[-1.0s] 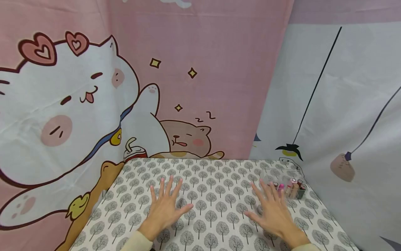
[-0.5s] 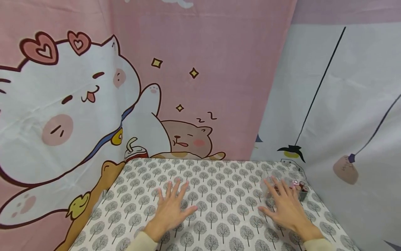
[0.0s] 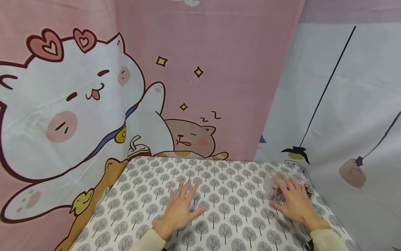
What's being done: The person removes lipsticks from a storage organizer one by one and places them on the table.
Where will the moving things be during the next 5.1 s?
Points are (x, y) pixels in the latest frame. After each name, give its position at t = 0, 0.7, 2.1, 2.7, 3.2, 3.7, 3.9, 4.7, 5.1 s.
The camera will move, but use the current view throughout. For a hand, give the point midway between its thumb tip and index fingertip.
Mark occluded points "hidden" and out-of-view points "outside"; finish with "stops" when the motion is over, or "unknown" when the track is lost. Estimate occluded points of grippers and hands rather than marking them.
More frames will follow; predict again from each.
clear plastic lipstick organizer: (290, 190) (286, 189) (276, 192) (265, 194) (259, 195) (250, 196) (245, 196) (234, 197) (227, 198)
left hand: (207, 195) (215, 196) (231, 194) (235, 195) (240, 194) (240, 194) (239, 195) (229, 198) (221, 200)
right hand: (276, 189) (281, 184) (268, 187) (260, 189) (255, 190) (248, 192) (244, 193) (234, 195) (232, 194)

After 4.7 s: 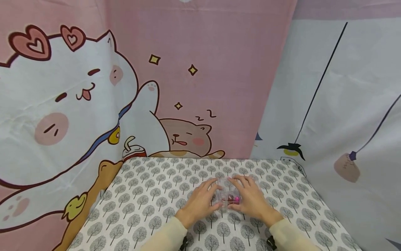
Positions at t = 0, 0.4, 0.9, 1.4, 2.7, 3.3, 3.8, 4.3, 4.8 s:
clear plastic lipstick organizer: (232, 196) (225, 197) (220, 199) (215, 201) stops
pink and blue gradient lipstick: hidden hidden (233, 196) (227, 197) stops
dark bronze lipstick: hidden hidden (240, 194) (233, 196) stops
left hand: (226, 197) (219, 198) (209, 199) (201, 199) (199, 199) (206, 197) (218, 196) (226, 194) (230, 193)

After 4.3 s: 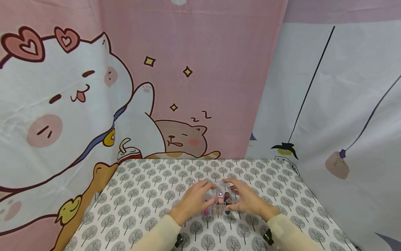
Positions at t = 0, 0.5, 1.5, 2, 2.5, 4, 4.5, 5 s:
pink and blue gradient lipstick: (221, 197) (221, 197) hidden hidden hidden (219, 192) (217, 189) (209, 185)
left hand: (222, 193) (226, 193) (227, 194) (227, 195) (227, 195) (225, 187) (223, 182) (215, 178)

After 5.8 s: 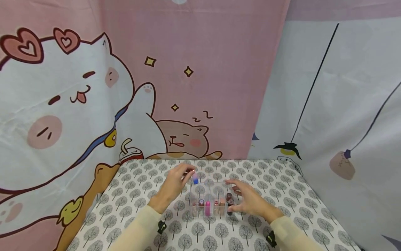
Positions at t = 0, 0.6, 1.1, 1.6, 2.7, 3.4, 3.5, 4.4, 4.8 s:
pink and blue gradient lipstick: (195, 178) (182, 177) (180, 180) (180, 184) (181, 191) stops
left hand: (199, 172) (186, 170) (184, 173) (185, 178) (187, 185) (187, 183) (187, 182) (196, 178) (202, 179)

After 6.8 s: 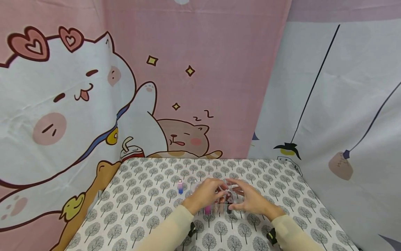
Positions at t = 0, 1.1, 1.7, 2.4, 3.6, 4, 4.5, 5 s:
dark bronze lipstick: (229, 196) (228, 195) (228, 195) (226, 192) (210, 183) (203, 179) (194, 176) (188, 175)
left hand: (232, 192) (233, 194) (235, 195) (233, 188) (216, 179) (208, 177) (200, 174) (193, 173)

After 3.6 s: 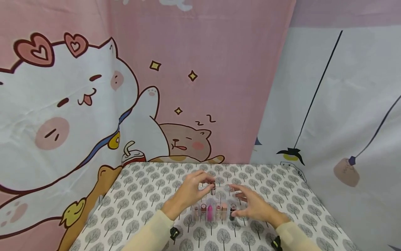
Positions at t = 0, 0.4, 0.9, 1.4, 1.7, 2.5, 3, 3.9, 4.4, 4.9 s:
dark bronze lipstick: (213, 189) (206, 184) (196, 181) (190, 180) (184, 179) (175, 181) (171, 182) (174, 189) stops
left hand: (219, 184) (211, 183) (202, 179) (195, 178) (190, 178) (181, 180) (178, 182) (179, 187) stops

